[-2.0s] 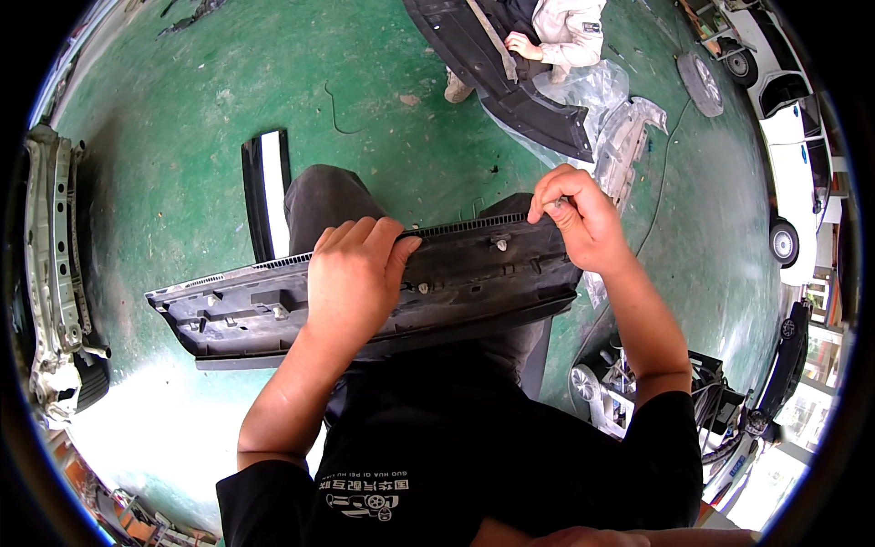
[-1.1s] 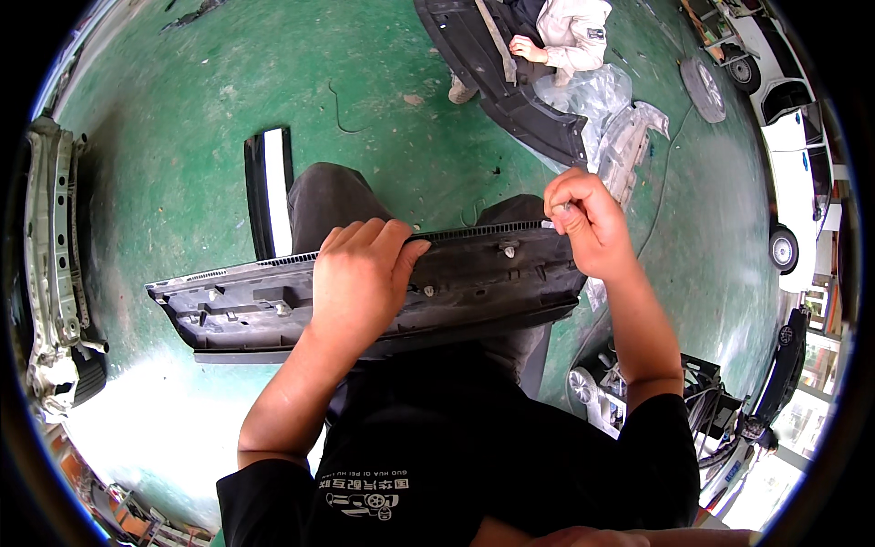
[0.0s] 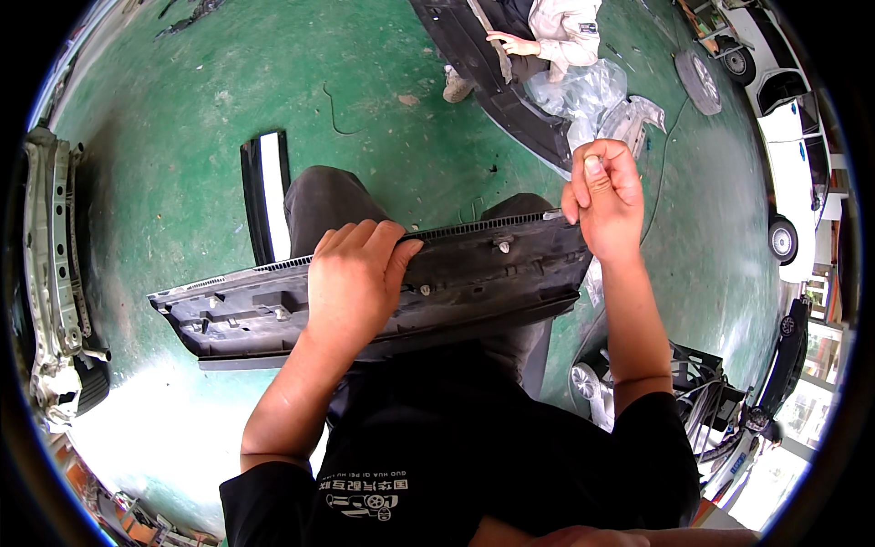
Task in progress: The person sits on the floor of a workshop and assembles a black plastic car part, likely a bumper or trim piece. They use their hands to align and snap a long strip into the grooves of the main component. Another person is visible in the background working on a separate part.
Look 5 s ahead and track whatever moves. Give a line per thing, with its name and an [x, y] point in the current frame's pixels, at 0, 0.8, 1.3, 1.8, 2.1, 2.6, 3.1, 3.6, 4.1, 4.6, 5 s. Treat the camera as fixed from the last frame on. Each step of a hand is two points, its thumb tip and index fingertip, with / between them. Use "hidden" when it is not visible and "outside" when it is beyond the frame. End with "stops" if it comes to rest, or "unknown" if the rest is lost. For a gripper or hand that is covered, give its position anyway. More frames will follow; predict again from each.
right hand: [589, 158]/[584, 154] [537, 242]/[558, 218] [557, 231]/[566, 215] [565, 236]/[564, 214] [560, 245]/[567, 220] [577, 233]/[570, 216] [571, 236]/[575, 226] [550, 227]/[564, 229] [564, 225]/[577, 235] [576, 221]/[590, 225] [572, 234]/[587, 235]

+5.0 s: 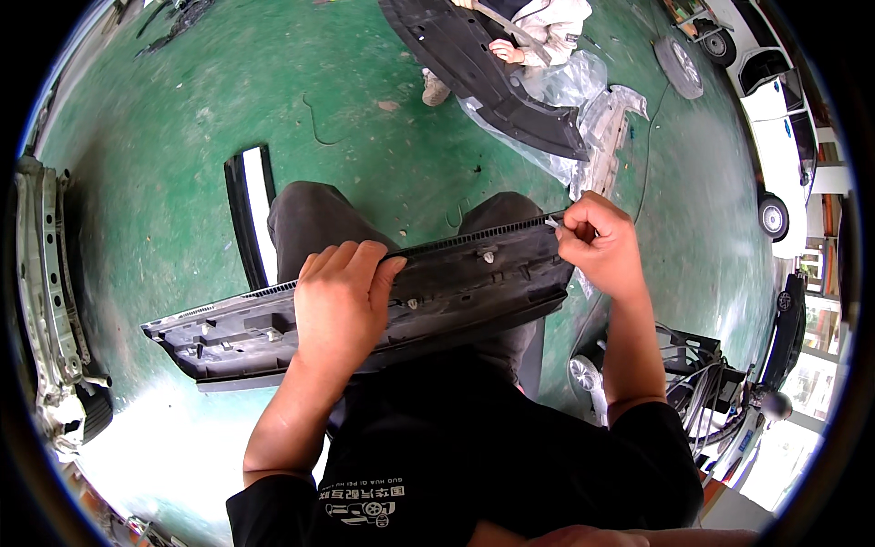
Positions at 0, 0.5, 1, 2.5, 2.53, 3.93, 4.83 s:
long black plastic car trim panel: [390, 308] [391, 307] [388, 301] [386, 297] [387, 297] [374, 283] [375, 285]
left hand: [397, 260]/[380, 259] [394, 260]/[381, 259] [389, 253]/[376, 250] [385, 249]/[368, 250] [385, 249]/[368, 250] [369, 237]/[353, 238] [370, 237]/[354, 236]
right hand: [559, 234]/[574, 233] [565, 232]/[582, 233] [558, 219]/[550, 193] [548, 207]/[557, 200] [550, 207]/[559, 201] [540, 196]/[565, 191] [528, 194]/[520, 165]

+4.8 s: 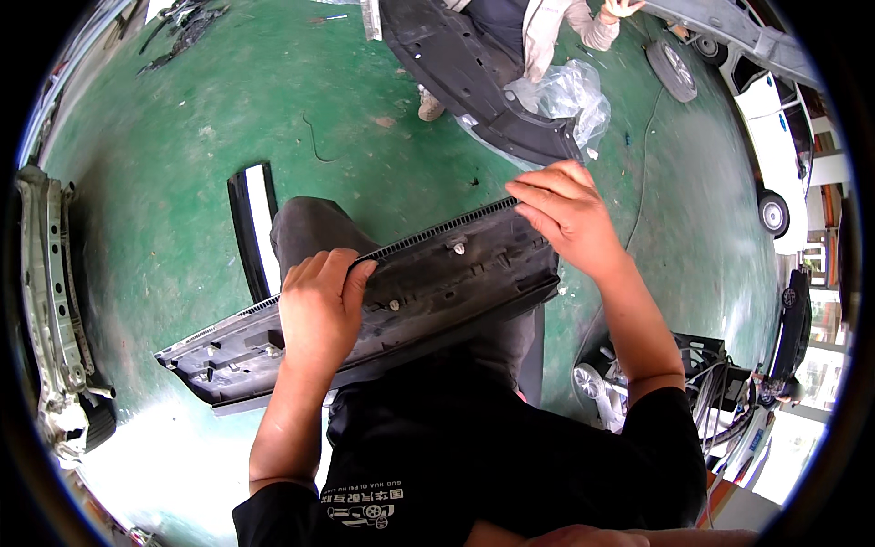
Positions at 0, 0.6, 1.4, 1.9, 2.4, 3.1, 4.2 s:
long black plastic car trim panel: [375, 309] [375, 318] [363, 335] [360, 335] [366, 333] [368, 311] [382, 332]
left hand: [369, 263]/[353, 262] [370, 271]/[355, 268] [379, 270]/[363, 272] [374, 275]/[357, 276] [378, 275]/[362, 275] [370, 261]/[352, 265] [355, 286]/[344, 283]
right hand: [522, 215]/[513, 189] [536, 220]/[535, 214] [554, 199]/[559, 204] [552, 189]/[554, 193] [551, 183]/[553, 186] [576, 171]/[572, 170] [527, 232]/[528, 201]

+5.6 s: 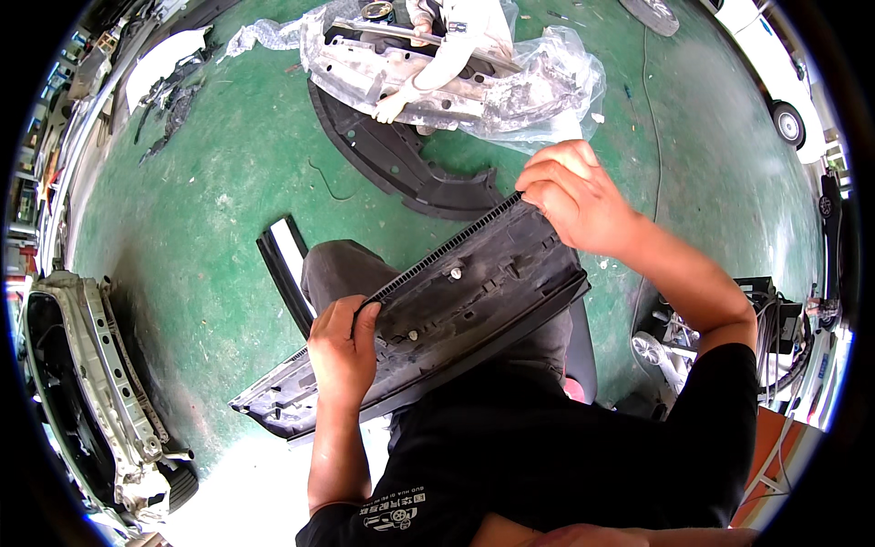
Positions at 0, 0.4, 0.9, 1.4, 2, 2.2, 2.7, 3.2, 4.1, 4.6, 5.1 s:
right hand: [536, 201]/[536, 197] [537, 191]/[543, 190] [557, 174]/[565, 174] [561, 159]/[568, 160] [567, 135]/[565, 131] [538, 174]/[536, 152] [557, 166]/[559, 150] [563, 145]/[569, 145] [539, 165]/[542, 155] [554, 158]/[554, 157] [529, 178]/[530, 162]

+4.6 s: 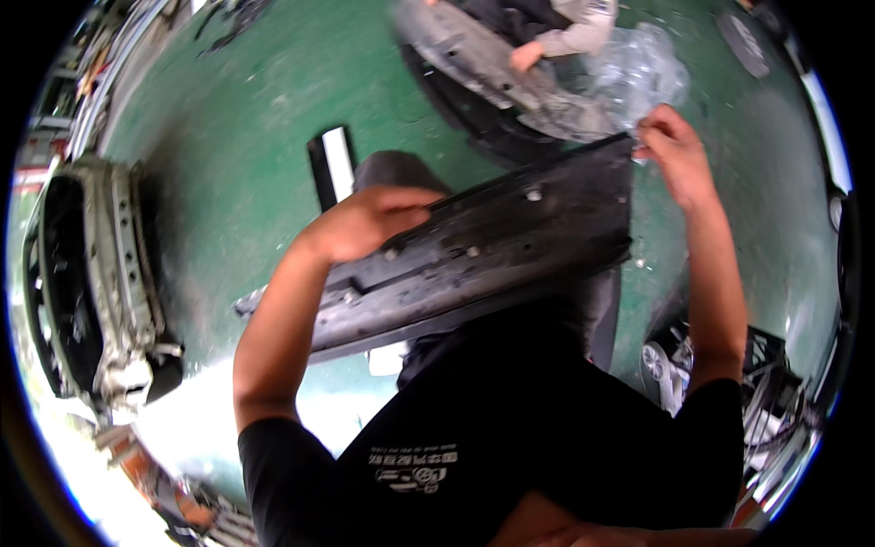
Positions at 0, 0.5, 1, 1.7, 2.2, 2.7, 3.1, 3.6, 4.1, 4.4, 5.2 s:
long black plastic car trim panel: [448, 263] [469, 258] [465, 257] [465, 257] [463, 259] [463, 257] [461, 255] [447, 261] [436, 269] [432, 268] [493, 254]
left hand: [424, 217]/[441, 205] [415, 224]/[433, 209] [413, 227]/[430, 212] [417, 228]/[434, 211] [418, 232]/[435, 213] [418, 230]/[431, 212] [413, 230]/[427, 211] [422, 220]/[436, 212] [418, 178]/[429, 200] [305, 257]/[290, 238] [363, 228]/[326, 184]
right hand: [637, 129]/[637, 128] [612, 139]/[614, 125] [626, 130]/[625, 131] [633, 132]/[634, 131] [614, 132]/[616, 130] [622, 129]/[632, 136] [661, 131]/[652, 143] [673, 254]/[676, 248] [477, 205]/[506, 191] [507, 192]/[538, 179] [597, 196]/[600, 179]

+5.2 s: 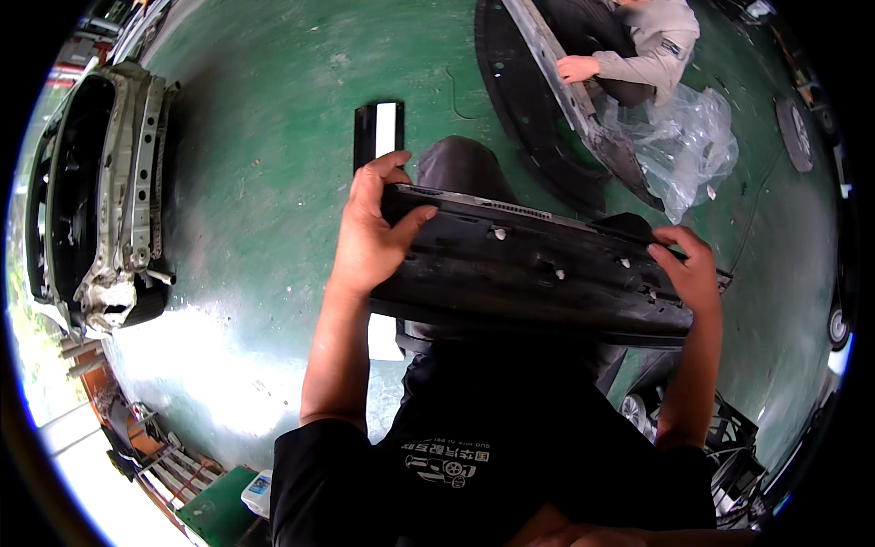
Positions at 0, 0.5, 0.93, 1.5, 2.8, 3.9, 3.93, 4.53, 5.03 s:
long black plastic car trim panel: [547, 278] [512, 274] [501, 290] [505, 294] [528, 295] [515, 296] [515, 296] [517, 296] [511, 300]
left hand: [425, 214]/[403, 157] [412, 231]/[385, 216] [418, 243]/[396, 230] [416, 248]/[392, 230] [415, 241]/[392, 221] [419, 240]/[391, 223] [420, 240]/[391, 223] [425, 245]/[402, 231] [427, 246]/[402, 232]
right hand: [648, 250]/[655, 234] [474, 228]/[476, 208] [411, 235]/[397, 213] [416, 239]/[397, 230] [412, 228]/[416, 219] [424, 241]/[406, 223] [424, 242]/[407, 225] [427, 233]/[421, 226] [417, 238]/[412, 231]

